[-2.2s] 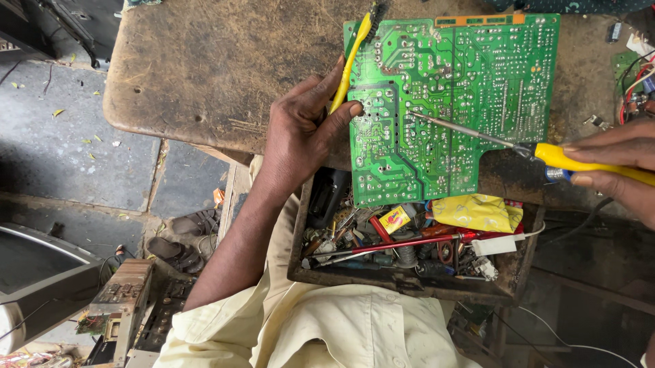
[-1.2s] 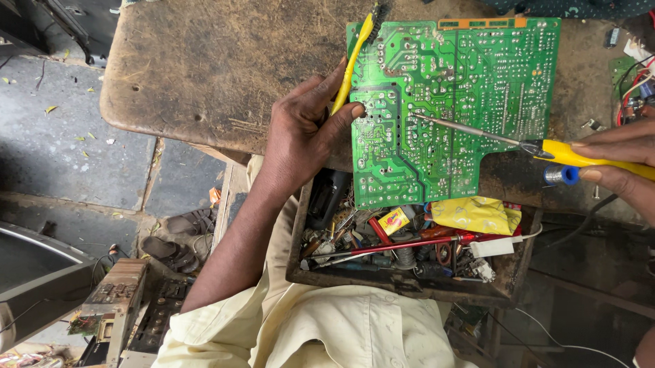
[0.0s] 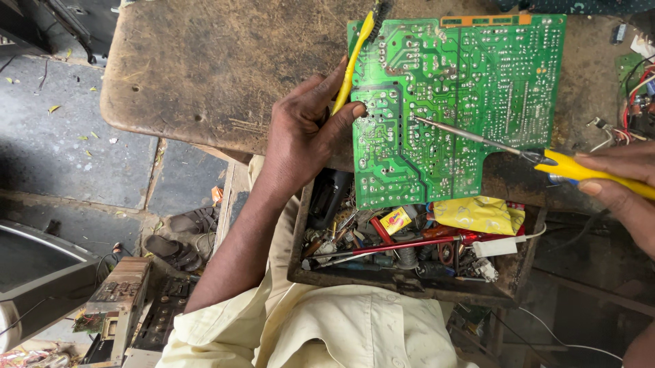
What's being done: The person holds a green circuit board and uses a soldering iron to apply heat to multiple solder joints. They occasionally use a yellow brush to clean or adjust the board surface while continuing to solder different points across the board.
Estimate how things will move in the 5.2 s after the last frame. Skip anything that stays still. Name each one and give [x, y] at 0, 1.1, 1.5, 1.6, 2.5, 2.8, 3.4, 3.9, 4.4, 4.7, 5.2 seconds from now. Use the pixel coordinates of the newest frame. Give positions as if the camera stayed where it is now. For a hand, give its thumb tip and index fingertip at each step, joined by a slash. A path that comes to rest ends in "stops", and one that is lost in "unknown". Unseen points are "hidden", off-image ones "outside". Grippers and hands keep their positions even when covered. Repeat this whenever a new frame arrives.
yellow-handled soldering iron: [555, 163] [524, 204] [514, 209] [514, 208] [522, 200] [530, 198] [526, 197] [494, 196] [548, 198] [543, 197] [531, 196]
right hand: [587, 181]/[585, 164] [552, 228]/[556, 213] [541, 233]/[549, 210] [541, 230]/[550, 207] [542, 218]/[550, 204] [546, 217]/[553, 207] [543, 221]/[550, 210] [530, 217]/[533, 198] [562, 217]/[572, 206] [559, 216]/[565, 206] [547, 218]/[553, 205]

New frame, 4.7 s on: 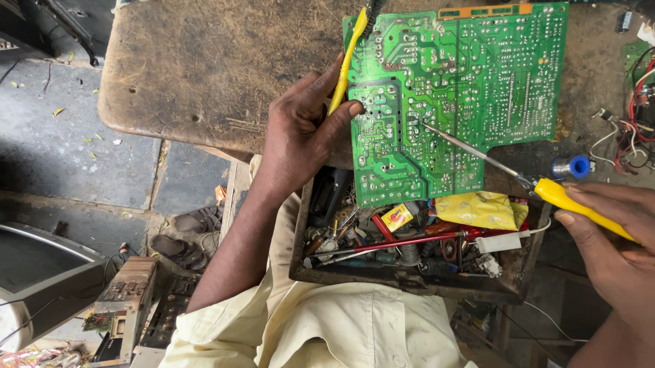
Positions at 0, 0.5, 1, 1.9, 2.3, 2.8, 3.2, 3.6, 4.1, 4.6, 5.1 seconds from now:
green circuit board: [453, 102] [453, 102] [454, 102] [452, 102] [453, 102] [453, 102] [454, 102] [453, 103] [463, 105] [434, 113] [416, 107]
yellow-handled soldering iron: [548, 190] [536, 190] [544, 171] [518, 202] [518, 199] [520, 196] [526, 196] [523, 205] [555, 155] outside outside
yellow brush: [348, 56] [347, 56] [349, 56] [349, 57] [348, 57] [346, 57] [348, 57] [348, 58] [350, 52] [331, 59] [326, 57]
left hand: [358, 110]/[344, 54] [358, 112]/[343, 55] [360, 114]/[344, 54] [360, 112]/[345, 54] [360, 113]/[346, 55] [359, 112]/[346, 55] [360, 112]/[348, 54] [360, 112]/[346, 53] [362, 106]/[349, 60] [341, 106]/[330, 71] [341, 104]/[331, 65]
right hand: [564, 210]/[571, 199] [552, 211]/[558, 198] [569, 193]/[569, 175] [536, 225]/[536, 202] [533, 219]/[534, 197] [537, 217]/[540, 200] [538, 215]/[544, 200] [544, 226]/[548, 205] [581, 174]/[586, 159] outside outside

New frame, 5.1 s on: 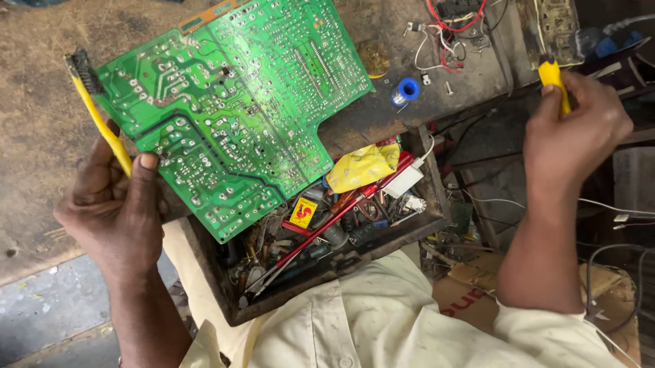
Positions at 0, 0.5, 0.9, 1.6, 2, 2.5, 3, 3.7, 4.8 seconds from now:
green circuit board: [233, 112] [247, 126] [254, 155] [264, 163] [251, 125] [244, 103] [245, 101] [255, 100] [258, 92]
yellow-handled soldering iron: [550, 72] hidden hidden hidden hidden [506, 39] stops
yellow brush: [99, 121] [111, 142] [120, 167] [120, 152] [121, 144] [109, 118] [107, 119] [120, 116] [128, 105]
small red screwdriver: hidden hidden hidden hidden hidden [446, 88] [396, 50] [406, 41] [274, 119]
left hand: [149, 154]/[116, 123] [144, 148]/[121, 127] [144, 145]/[142, 174] [144, 157]/[141, 191] [153, 146]/[128, 125] [156, 153]/[120, 122] [156, 154]/[119, 122] [164, 152]/[135, 122] [176, 146]/[131, 110]
right hand: [559, 95]/[564, 79] [495, 81]/[495, 70] [382, 205]/[380, 197] [347, 199]/[336, 188] [313, 237]/[318, 230] [429, 98]/[440, 84] [386, 62]/[397, 42] [396, 47]/[412, 35] [281, 124]/[286, 106]

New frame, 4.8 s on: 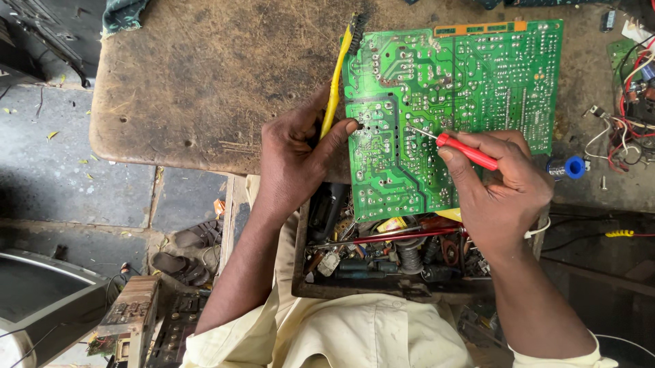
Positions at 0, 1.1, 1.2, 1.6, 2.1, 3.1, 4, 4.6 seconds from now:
green circuit board: [451, 118] [451, 119] [451, 119] [439, 121] [411, 119] [427, 123] [443, 120] [449, 116]
yellow-handled soldering iron: outside outside outside outside outside outside [615, 225] [575, 188]
yellow brush: [337, 77] [336, 75] [336, 74] [326, 76] [309, 74] [320, 77] [336, 75] [343, 72]
small red screwdriver: [458, 147] [484, 177] [510, 204] [427, 257] stops
left hand: [351, 127]/[335, 82] [350, 125]/[335, 82] [351, 125]/[336, 82] [339, 126]/[327, 91] [325, 121]/[311, 87] [336, 123]/[323, 81] [347, 123]/[332, 80] [359, 123]/[341, 72]
right hand: [446, 151]/[463, 139] [473, 174]/[486, 166] [501, 198]/[519, 191] [429, 261]/[435, 253] outside outside [654, 257]/outside [622, 219]/[630, 215]

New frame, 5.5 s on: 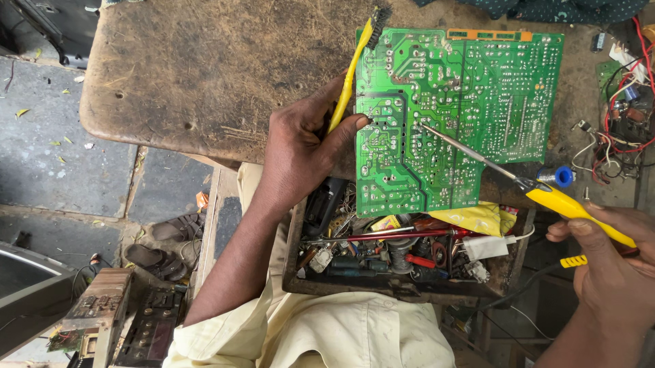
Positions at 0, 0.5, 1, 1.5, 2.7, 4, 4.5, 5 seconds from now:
yellow-handled soldering iron: [542, 194] [540, 197] [534, 198] [535, 195] [533, 184] [529, 181] stops
right hand: [579, 222]/[588, 220] [573, 226]/[584, 224] [559, 229]/[567, 216] [554, 225]/[563, 211] [551, 208]/[559, 194] [555, 206]/[559, 192] [554, 203]/[559, 189] [551, 199]/[555, 186]

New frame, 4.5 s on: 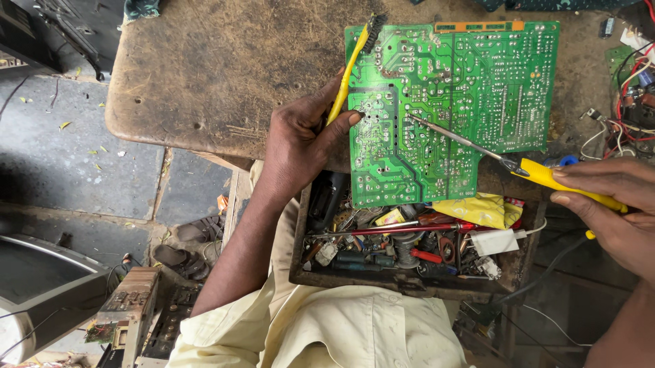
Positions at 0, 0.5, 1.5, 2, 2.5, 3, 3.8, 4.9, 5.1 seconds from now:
yellow-handled soldering iron: [532, 171] [528, 169] [519, 172] [540, 175] [561, 178] [528, 184] [533, 176] [516, 202] [515, 201]
yellow brush: [349, 70] [347, 69] [400, 118] [425, 187] [402, 132] [345, 69] [354, 73] stops
left hand: [357, 120]/[343, 69] [353, 113]/[339, 69] [383, 172]/[384, 120] [387, 186]/[388, 133] [388, 177]/[388, 130] [357, 119]/[341, 70] [361, 123]/[350, 76] stops
right hand: [559, 194]/[563, 180] [554, 190]/[558, 176] [544, 192]/[548, 177] [605, 198]/[612, 190] [581, 208]/[591, 197] [548, 205]/[558, 194] [562, 201]/[567, 187] [541, 234]/[543, 214] [538, 230]/[541, 213]

